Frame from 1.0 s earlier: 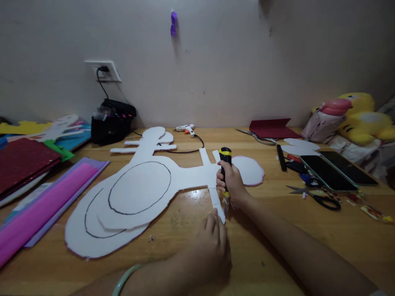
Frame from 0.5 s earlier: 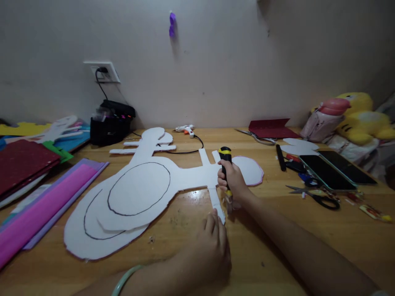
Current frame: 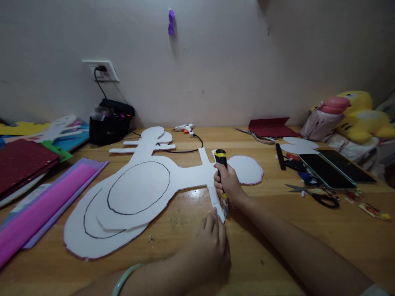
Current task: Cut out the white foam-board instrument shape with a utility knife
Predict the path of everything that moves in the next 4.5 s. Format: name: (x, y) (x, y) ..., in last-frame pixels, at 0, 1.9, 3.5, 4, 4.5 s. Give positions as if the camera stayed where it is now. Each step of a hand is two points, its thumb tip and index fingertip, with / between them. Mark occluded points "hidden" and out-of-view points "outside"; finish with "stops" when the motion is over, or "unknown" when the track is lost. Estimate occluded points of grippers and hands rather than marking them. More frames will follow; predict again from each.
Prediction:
black and yellow utility knife: (222, 177) (213, 167) (229, 185) (230, 186) hidden
left hand: (232, 247)/(223, 223) (228, 248)/(224, 228) (215, 211)/(212, 209) (217, 197)/(214, 195) (223, 188)/(220, 185)
right hand: (215, 164)/(217, 166) (204, 161)/(209, 166) (229, 197)/(229, 189) (226, 200)/(225, 191) unknown

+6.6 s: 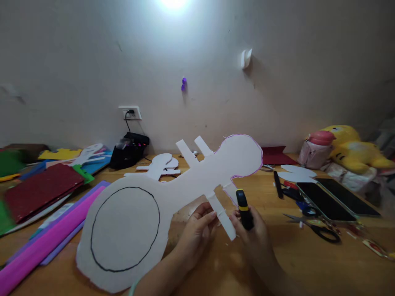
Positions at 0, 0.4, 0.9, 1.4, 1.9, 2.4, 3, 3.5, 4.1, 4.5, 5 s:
black and yellow utility knife: (244, 211) (241, 213) (242, 213) (242, 216) (241, 218) (232, 226) (227, 228) (244, 209) (229, 224) stops
white foam-board instrument shape with black circle and purple-edged head: (168, 198) (167, 199) (168, 199) (166, 197) (167, 198) (165, 197) (166, 198) (166, 198) (170, 206) (170, 208) (172, 211)
left hand: (219, 213)/(215, 206) (218, 213)/(215, 206) (218, 213)/(214, 207) (215, 209)/(210, 202) (215, 210)/(211, 203) (215, 211)/(211, 205) (216, 214)/(214, 207) (213, 212)/(209, 209) (221, 222)/(216, 218) (220, 225)/(219, 219) (221, 228)/(222, 220)
right hand: (231, 213)/(235, 213) (229, 213)/(231, 210) (228, 217)/(231, 210) (230, 221)/(230, 219) (232, 223)/(231, 219) (226, 233)/(218, 209) (225, 238)/(215, 211) (233, 213)/(231, 217) (236, 230)/(224, 216) (236, 229)/(225, 217) (239, 229)/(226, 218)

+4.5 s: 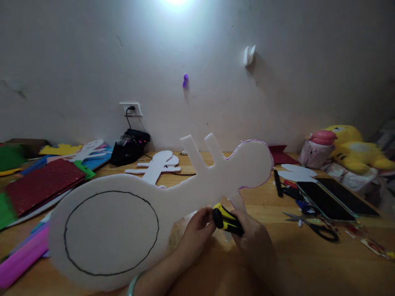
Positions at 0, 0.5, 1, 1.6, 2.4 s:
black and yellow utility knife: (228, 221) (226, 222) (252, 206) (248, 214) (265, 221)
white foam-board instrument shape with black circle and purple-edged head: (171, 205) (172, 207) (163, 196) (163, 196) (174, 194)
left hand: (219, 221)/(219, 217) (221, 225)/(222, 217) (212, 208)/(212, 201) (209, 208)/(207, 200) (219, 218)/(220, 211)
right hand: (236, 227)/(225, 214) (238, 226)/(226, 215) (244, 208)/(244, 209) (241, 214)/(241, 211) unknown

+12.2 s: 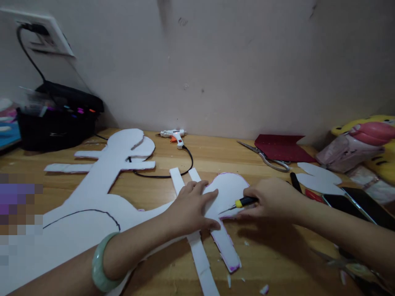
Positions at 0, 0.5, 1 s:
black and yellow utility knife: (245, 201) (236, 197) (232, 200)
right hand: (236, 210)/(252, 205) (227, 185)/(241, 192) (226, 186)/(239, 189)

